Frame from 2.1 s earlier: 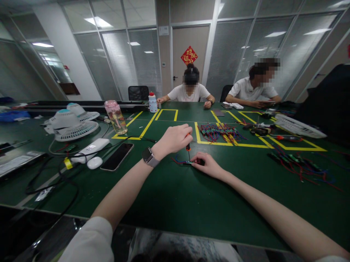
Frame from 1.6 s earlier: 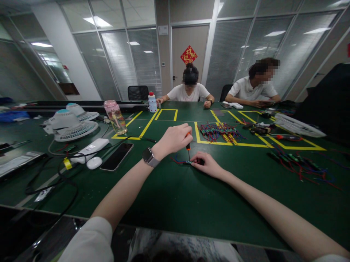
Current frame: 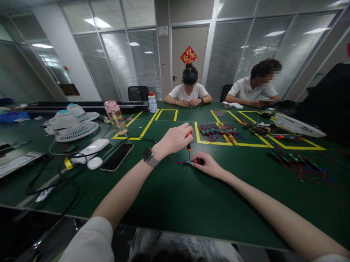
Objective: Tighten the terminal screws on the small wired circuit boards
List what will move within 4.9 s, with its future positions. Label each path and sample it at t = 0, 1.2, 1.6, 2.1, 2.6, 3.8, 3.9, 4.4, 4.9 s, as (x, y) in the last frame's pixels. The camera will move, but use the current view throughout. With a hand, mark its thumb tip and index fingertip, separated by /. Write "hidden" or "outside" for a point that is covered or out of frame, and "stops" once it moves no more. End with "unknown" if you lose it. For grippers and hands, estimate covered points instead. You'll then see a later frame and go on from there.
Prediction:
left hand: (192, 134)/(191, 137) (197, 134)/(195, 135) (195, 135)/(194, 135) (195, 135)/(196, 134) (193, 137)/(192, 137) (198, 138)/(192, 138) (197, 137)/(192, 137) stops

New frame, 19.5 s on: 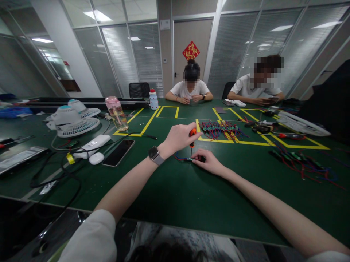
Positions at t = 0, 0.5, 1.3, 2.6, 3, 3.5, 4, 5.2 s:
orange and black screwdriver: (192, 143) (192, 144) (193, 143) (190, 141) (185, 142) (182, 141) (178, 140) (175, 157)
left hand: (200, 134)/(194, 133) (199, 132)/(194, 135) (198, 129)/(197, 128) (194, 133)/(192, 132) (189, 134)/(189, 127) (181, 135)/(180, 124) (177, 133)/(172, 124) (189, 159)/(189, 158)

